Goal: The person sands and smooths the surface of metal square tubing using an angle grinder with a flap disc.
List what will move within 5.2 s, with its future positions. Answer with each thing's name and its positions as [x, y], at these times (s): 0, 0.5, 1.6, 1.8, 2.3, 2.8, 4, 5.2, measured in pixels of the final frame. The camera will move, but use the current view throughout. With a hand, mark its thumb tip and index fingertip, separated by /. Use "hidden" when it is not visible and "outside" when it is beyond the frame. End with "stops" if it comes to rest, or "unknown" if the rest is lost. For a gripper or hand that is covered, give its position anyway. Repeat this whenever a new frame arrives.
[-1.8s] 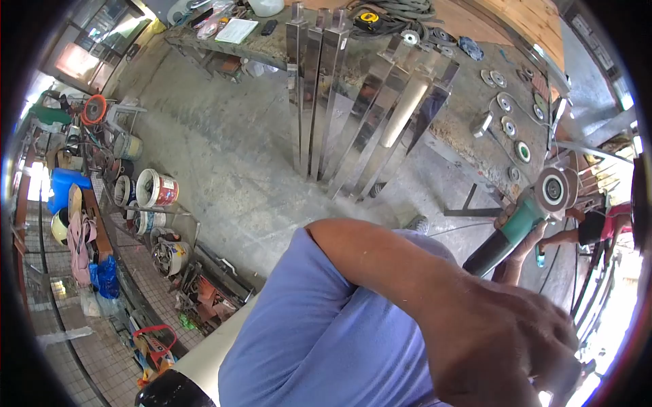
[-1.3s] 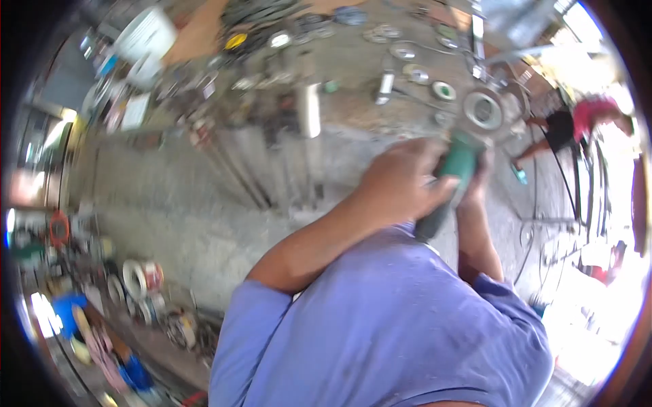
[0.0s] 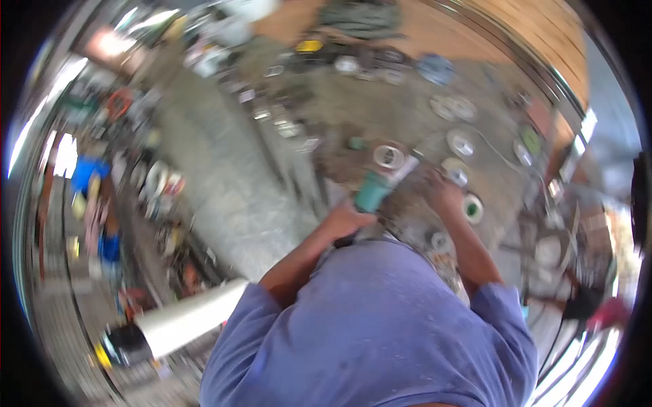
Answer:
green angle grinder: [373, 191] [354, 219] [295, 303] [338, 336] [391, 324] [416, 255] [423, 249] [429, 253]
worn brown flap disc: [388, 157] [387, 189] [327, 280] [383, 327] [438, 321] [471, 260] hidden [465, 268]
left hand: [372, 220]/[366, 205] [345, 254]/[338, 220] [305, 286]/[326, 297] [360, 331]/[379, 322] [417, 322]/[434, 314] [448, 247]/[460, 250] [459, 251]/[457, 264] [460, 251]/[450, 270]
right hand: [422, 190]/[432, 171] [359, 211]/[349, 208] [370, 346]/[386, 337] [405, 361]/[419, 353] [439, 357]/[446, 355] [439, 319]/[449, 319] [453, 277]/[499, 268] [441, 314]/[456, 310]

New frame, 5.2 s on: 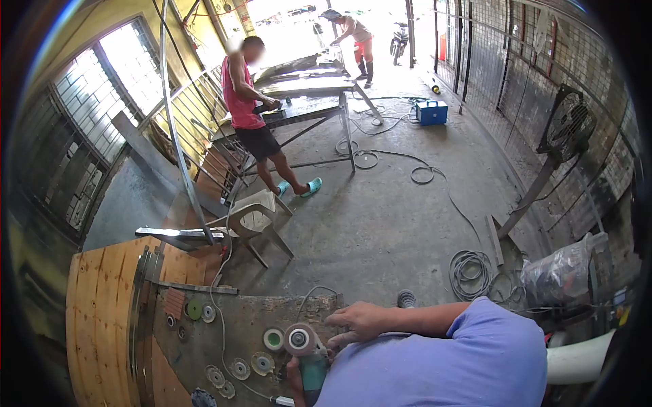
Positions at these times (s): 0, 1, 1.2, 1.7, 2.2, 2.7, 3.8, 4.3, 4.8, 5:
worn brown flap disc: [300, 339] [297, 339] [298, 339] [298, 338] [298, 339] [294, 345] [293, 339] [301, 332] [291, 335] [286, 337]
left hand: [291, 358]/[313, 343] [289, 358]/[309, 343] [289, 358]/[309, 343] [290, 359]/[309, 345] [289, 360]/[305, 346] [287, 364]/[300, 350] [288, 362]/[295, 342] [299, 354]/[311, 340] [299, 350]/[293, 335] [296, 352]/[278, 345]
right hand: [333, 345]/[327, 323] [330, 347]/[329, 326] [331, 347]/[329, 326] [331, 348]/[326, 325] [315, 355]/[298, 320] [300, 369]/[277, 335] [302, 333]/[277, 302] [305, 330]/[279, 317] [287, 347]/[283, 324] [284, 349]/[278, 329]

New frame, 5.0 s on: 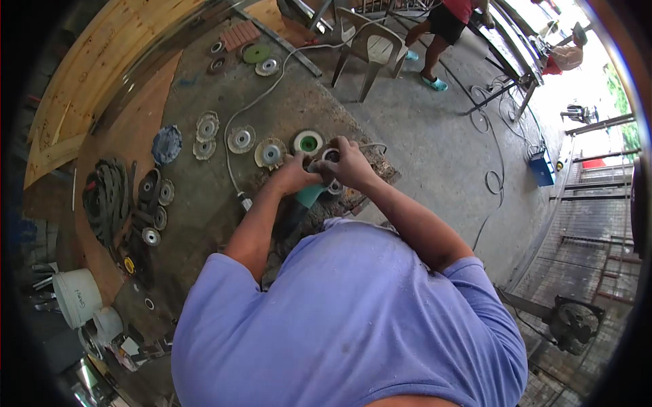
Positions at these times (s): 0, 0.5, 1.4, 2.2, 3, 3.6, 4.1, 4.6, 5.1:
green angle grinder: [309, 195] [319, 183] [309, 181] [314, 179] hidden hidden hidden outside hidden
worn brown flap disc: [332, 158] [327, 154] [327, 163] [333, 150] [423, 307] [490, 392] hidden hidden hidden
left hand: [319, 179]/[305, 155] [326, 195]/[302, 173] [323, 196]/[300, 174] [327, 198]/[301, 181] [369, 223]/[362, 203] [382, 311]/[382, 295] [385, 365]/[387, 360] outside outside
right hand: [320, 165]/[333, 143] [339, 142]/[348, 123] [314, 168]/[317, 140] [324, 143]/[327, 130] [428, 306]/[424, 310] [494, 370]/[486, 365] [411, 336]/[413, 331] [365, 352]/[374, 349] [281, 332]/[291, 328]

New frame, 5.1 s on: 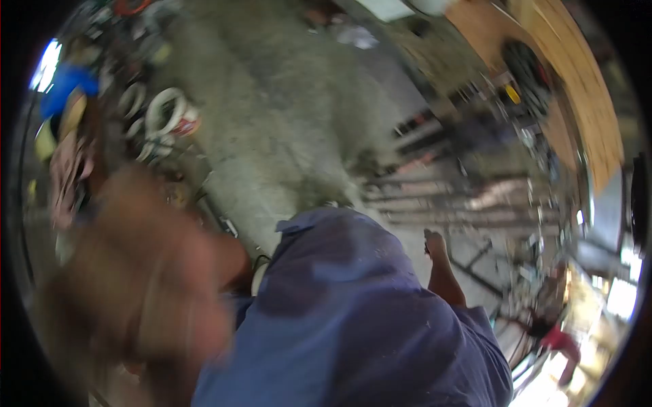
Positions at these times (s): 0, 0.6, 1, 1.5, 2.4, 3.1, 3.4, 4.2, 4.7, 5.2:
dark gray abrasive disc: hidden hidden hidden hidden hidden hidden hidden [139, 92] [102, 73] [103, 102]
olive polishing disc: hidden hidden hidden hidden hidden hidden hidden [138, 90] [100, 72] [97, 102]
left hand: [310, 278]/[322, 253] [265, 246]/[258, 250] [219, 188]/[220, 194] [201, 186]/[202, 194] [72, 121]/[63, 125] [85, 127]/[71, 124] [89, 131]/[75, 128] [84, 137]/[72, 138] [97, 77]/[90, 87] [106, 102]/[109, 118]
right hand: [424, 230]/[424, 239] [384, 185]/[386, 190] [351, 137]/[350, 142] [282, 89]/[282, 92] [210, 51]/[225, 49] [181, 89]/[184, 90] [170, 114]/[173, 116] [136, 90]/[141, 91] [103, 67]/[101, 73] [93, 90]/[96, 106]

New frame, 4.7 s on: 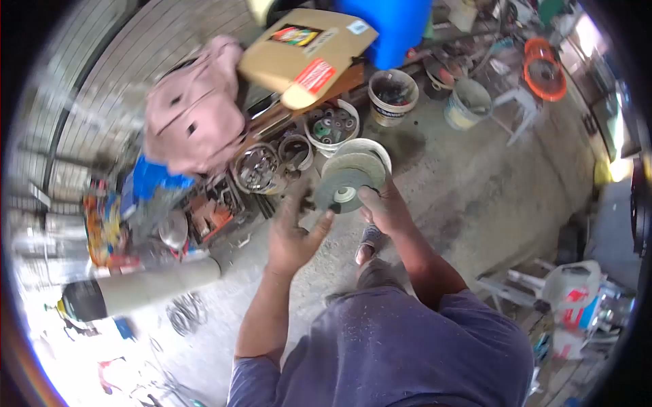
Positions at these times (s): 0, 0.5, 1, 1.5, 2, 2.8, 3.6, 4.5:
dark gray abrasive disc: [343, 191] [200, 370] [173, 385] outside outside outside stops
olive polishing disc: [356, 170] [207, 342] [151, 353] [168, 377] [163, 381] outside outside outside
left hand: [319, 207]/[301, 182] [199, 378]/[195, 364] [182, 394]/[179, 393] outside outside outside outside outside
right hand: [358, 191]/[359, 165] [213, 344]/[206, 331] [163, 350]/[149, 356] [163, 376]/[162, 372] [157, 379]/[157, 376] outside outside outside

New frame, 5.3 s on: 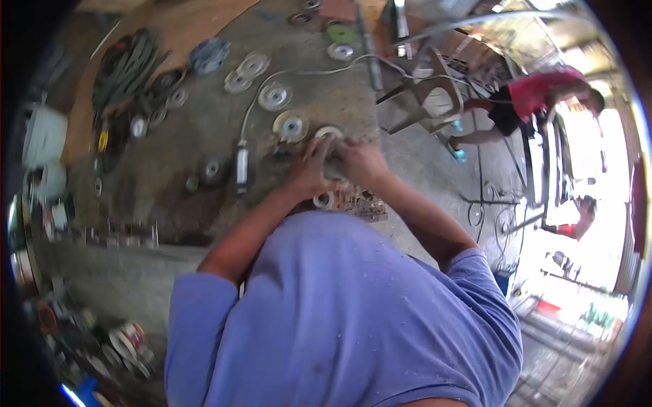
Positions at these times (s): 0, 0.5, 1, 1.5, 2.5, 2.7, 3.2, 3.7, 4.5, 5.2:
green angle grinder: [320, 183] [309, 181] [304, 183] [307, 179] [295, 193] [294, 191] [296, 236] [353, 300] [386, 320] [396, 340]
olive polishing disc: [334, 161] [333, 164] [331, 162] [331, 158] [326, 166] [323, 168] [360, 224] [406, 297] [425, 307] [428, 317]
steel square tube: [178, 242] [178, 242] [178, 242] [178, 242] [178, 242] [178, 242] [178, 242] [178, 242] [178, 242] [183, 230]
left hand: [341, 187]/[326, 135] [337, 196]/[327, 141] [334, 192]/[325, 140] [333, 191]/[325, 139] [317, 184]/[321, 156] [320, 185]/[332, 150] [320, 229]/[334, 206] [378, 304]/[391, 257] [257, 287]/[226, 266] [196, 239]/[177, 239]
right hand: [341, 161]/[338, 151] [337, 166]/[337, 164] [330, 174]/[330, 168] [331, 169]/[334, 166] [319, 173]/[325, 146] [313, 184]/[319, 153] [347, 232]/[374, 214] [386, 306]/[419, 283] [411, 340]/[371, 310] [411, 360]/[406, 322]

